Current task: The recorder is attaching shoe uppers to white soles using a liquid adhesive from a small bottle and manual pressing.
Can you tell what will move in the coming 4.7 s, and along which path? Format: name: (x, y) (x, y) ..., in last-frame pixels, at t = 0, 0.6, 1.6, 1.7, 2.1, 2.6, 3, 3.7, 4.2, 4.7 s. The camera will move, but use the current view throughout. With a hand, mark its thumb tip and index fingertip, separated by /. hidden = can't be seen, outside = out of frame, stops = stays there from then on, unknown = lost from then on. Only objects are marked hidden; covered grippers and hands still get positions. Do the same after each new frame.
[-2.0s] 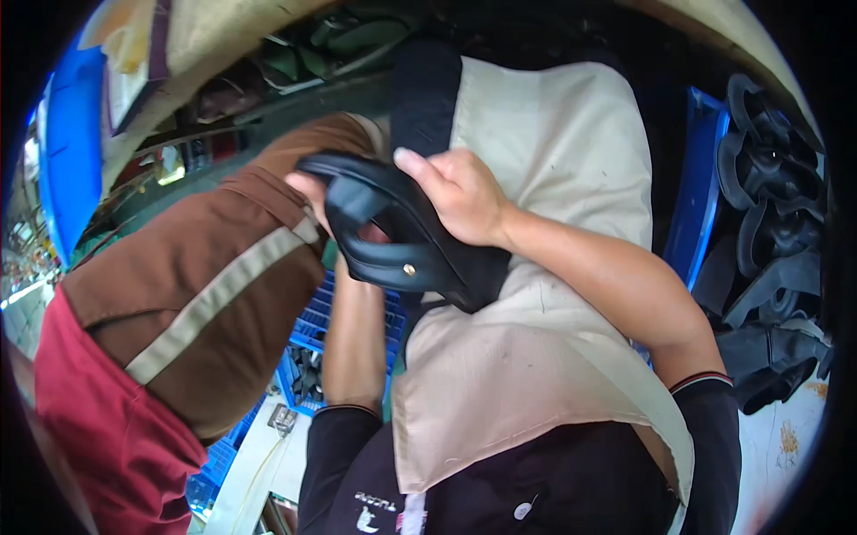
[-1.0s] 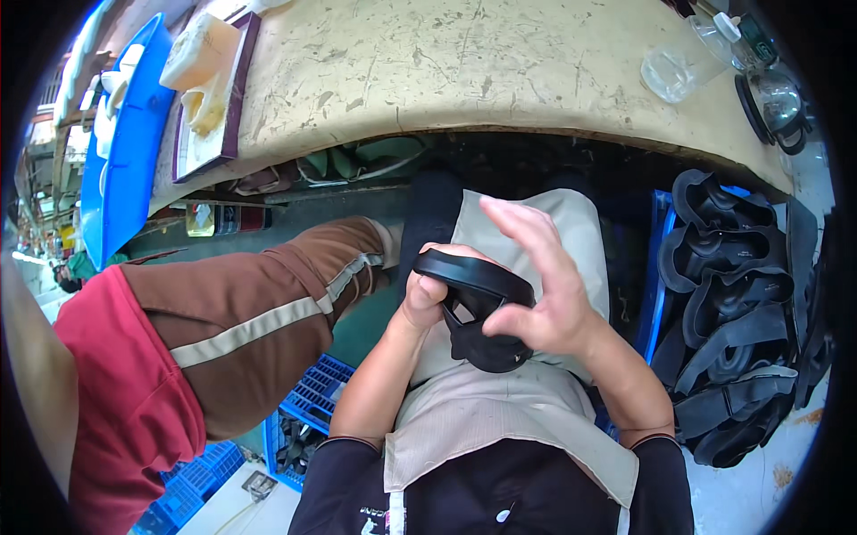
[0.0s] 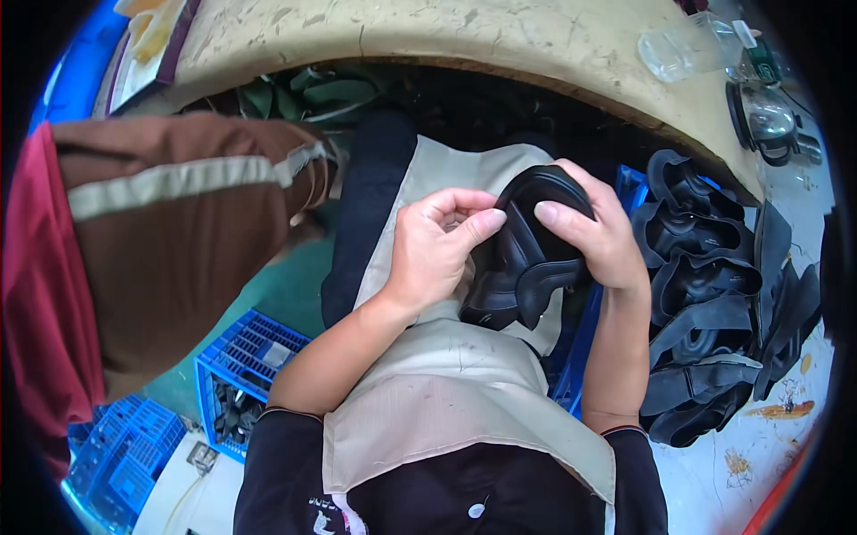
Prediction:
black wedge sandal with white sole: (529, 247) (529, 360) (501, 360) (496, 363) (479, 357) (499, 319) (503, 302) (508, 288) (511, 273) (493, 265)
left hand: (492, 221)/(495, 207) (507, 337)/(508, 321) (503, 309)/(492, 310) (495, 311)/(482, 311) (492, 291)/(473, 312) (498, 259)/(501, 281) (483, 249)/(483, 282) (489, 233)/(497, 243) (479, 247)/(485, 247) (458, 230)/(465, 231)
right hand: (541, 211)/(531, 197) (551, 347)/(537, 320) (515, 341)/(503, 321) (509, 343)/(497, 325) (490, 344)/(480, 326) (515, 302)/(499, 285) (524, 271)/(509, 248) (537, 255)/(520, 242) (559, 244)/(532, 227) (547, 231)/(521, 217)

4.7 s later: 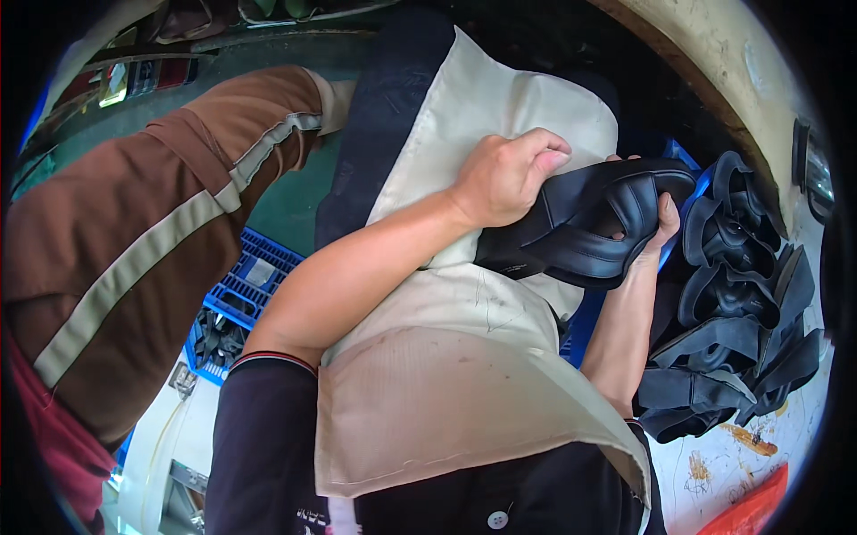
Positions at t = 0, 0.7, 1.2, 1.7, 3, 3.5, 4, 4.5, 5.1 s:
black wedge sandal with white sole: (584, 225) (612, 232) (631, 217) (696, 257) (614, 206) (515, 185) (601, 218) (753, 302) (706, 503)
left hand: (555, 155)/(559, 158) (612, 157)/(594, 178) (625, 145)/(606, 164) (758, 140)/(730, 160) (612, 10)/(631, 77) (501, 58)/(502, 95) (615, 85)/(578, 119) (808, 201)/(740, 229) (741, 519)/(715, 490)
right hand: (666, 201)/(628, 160) (688, 208)/(646, 176) (692, 192)/(661, 158) (732, 219)/(703, 199) (657, 203)/(608, 176) (538, 234)/(542, 198) (677, 135)/(599, 133) unknown

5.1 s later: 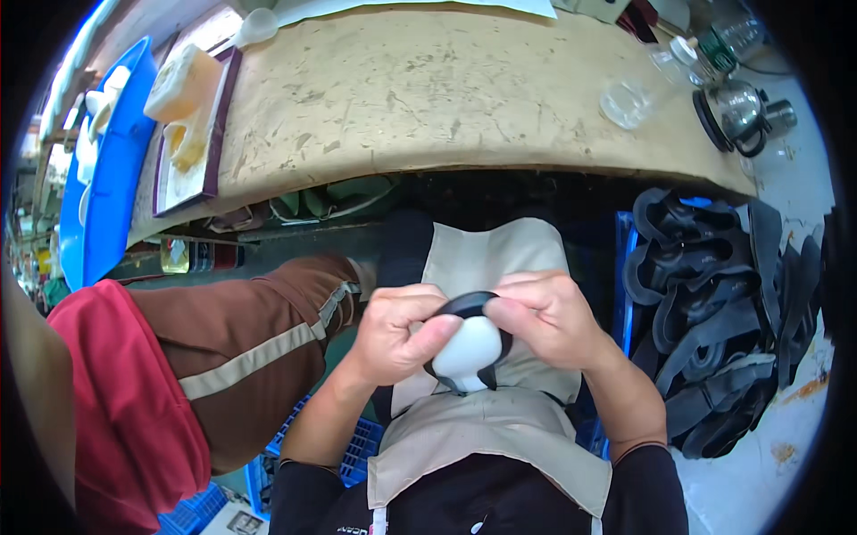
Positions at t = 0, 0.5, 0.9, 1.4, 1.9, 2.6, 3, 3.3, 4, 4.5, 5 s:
black wedge sandal with white sole: (469, 341) (535, 362) (433, 444) (475, 399) (473, 394) (454, 383) (531, 352) (526, 355) (518, 348) (500, 339) (465, 347)
left hand: (447, 317)/(450, 325) (432, 400)/(432, 363) (436, 455)/(409, 392) (468, 402)/(456, 332) (471, 400)/(448, 322) (466, 409)/(427, 305) (522, 394)/(509, 300) (518, 394)/(515, 304) (510, 382)/(504, 294) (491, 370)/(487, 277) (439, 341)/(439, 278)
right hand: (488, 314)/(465, 276) (626, 308)/(599, 290) (437, 400)/(428, 386) (513, 356)/(511, 347) (505, 366)/(503, 358) (467, 388)/(470, 334) (566, 347)/(558, 318) (570, 358)/(567, 346) (559, 346)/(560, 338) (510, 311)/(481, 285) (469, 321)/(443, 288)

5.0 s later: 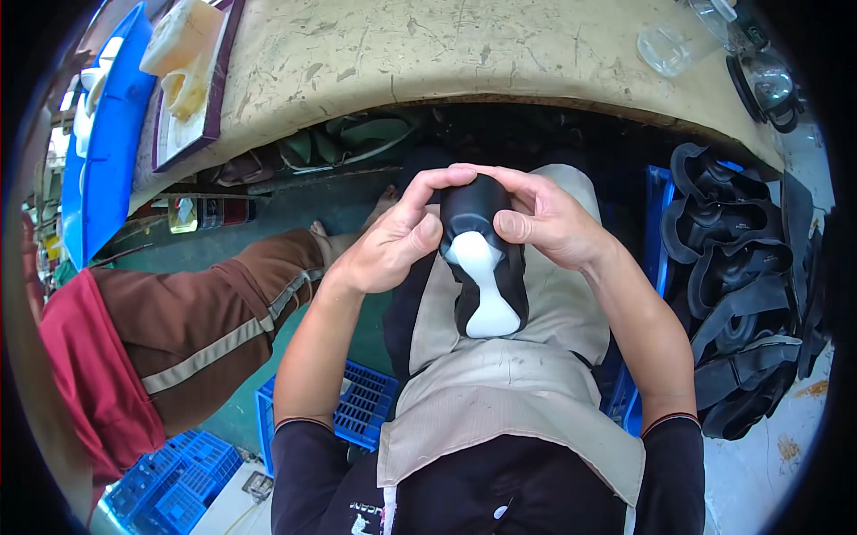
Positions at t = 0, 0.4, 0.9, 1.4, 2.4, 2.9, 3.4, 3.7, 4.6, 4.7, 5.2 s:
black wedge sandal with white sole: (482, 257) (466, 263) (449, 268) (433, 267) (373, 263) (403, 274) (448, 286) (493, 313) (518, 393) (451, 406) hidden
left hand: (449, 244)/(456, 170) (436, 224)/(450, 183) (424, 225)/(427, 187) (414, 238)/(391, 200) (378, 274)/(330, 232) (397, 287)/(342, 232) (269, 304)/(271, 232) (394, 262)/(419, 252) (417, 378)/(423, 368) (361, 422)/(357, 410) (426, 490)/(415, 486)
right hand: (489, 220)/(460, 180) (474, 223)/(460, 180) (451, 228)/(446, 186) (462, 278)/(458, 252) (398, 276)/(405, 244) (407, 256)/(424, 262) (510, 347)/(471, 290) (507, 341)/(515, 324) (553, 394)/(547, 368) (547, 391)/(534, 357) (550, 447)/(541, 425)

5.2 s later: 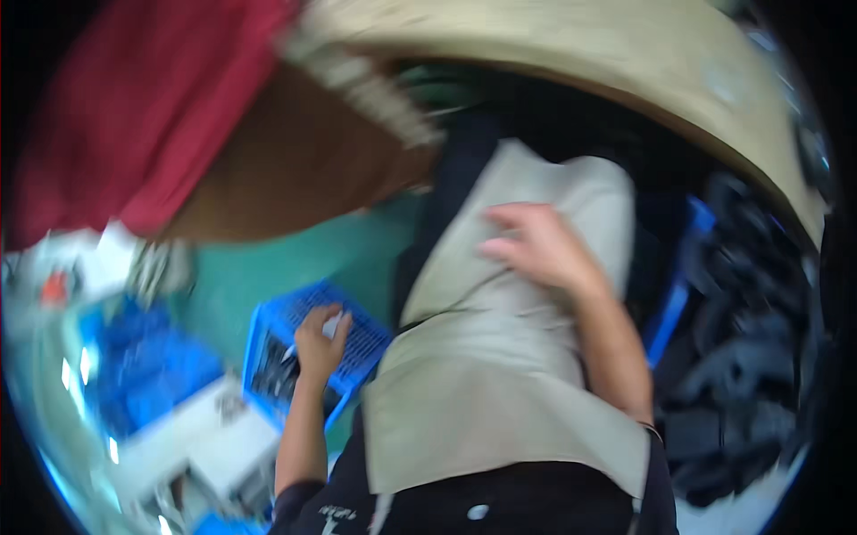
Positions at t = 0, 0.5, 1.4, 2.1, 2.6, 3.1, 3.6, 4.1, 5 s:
left hand: (345, 322)/(336, 312) (781, 351)/(797, 337) unknown

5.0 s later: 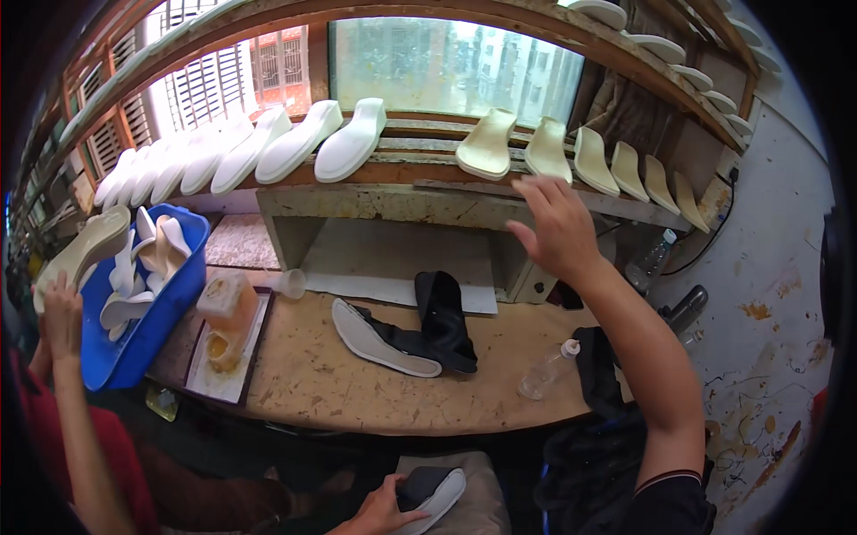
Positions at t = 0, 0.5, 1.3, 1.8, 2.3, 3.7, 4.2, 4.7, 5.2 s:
black shoe upper with grey insole: (428, 498) (385, 484) (393, 502) (402, 506) (389, 514) (401, 531) (404, 496) (395, 504) (397, 514)
white wedge sole: (486, 144) (446, 309) (457, 520) (434, 519) (415, 522) outside (411, 526) (420, 507) (421, 518)
left hand: (418, 508)/(405, 473) (356, 508)/(356, 470) (388, 490)/(386, 477) (390, 486)/(398, 484) (385, 495)/(397, 495) outside/(393, 531) (362, 520)/(357, 501) (381, 490)/(388, 480) (385, 494)/(395, 488)
right hand: (521, 222)/(518, 185) (546, 362)/(532, 331) outside/(457, 517) (438, 529)/(432, 522) (420, 526)/(418, 524) outside (470, 519)/(436, 515) (430, 520)/(418, 497) outside/(420, 513)

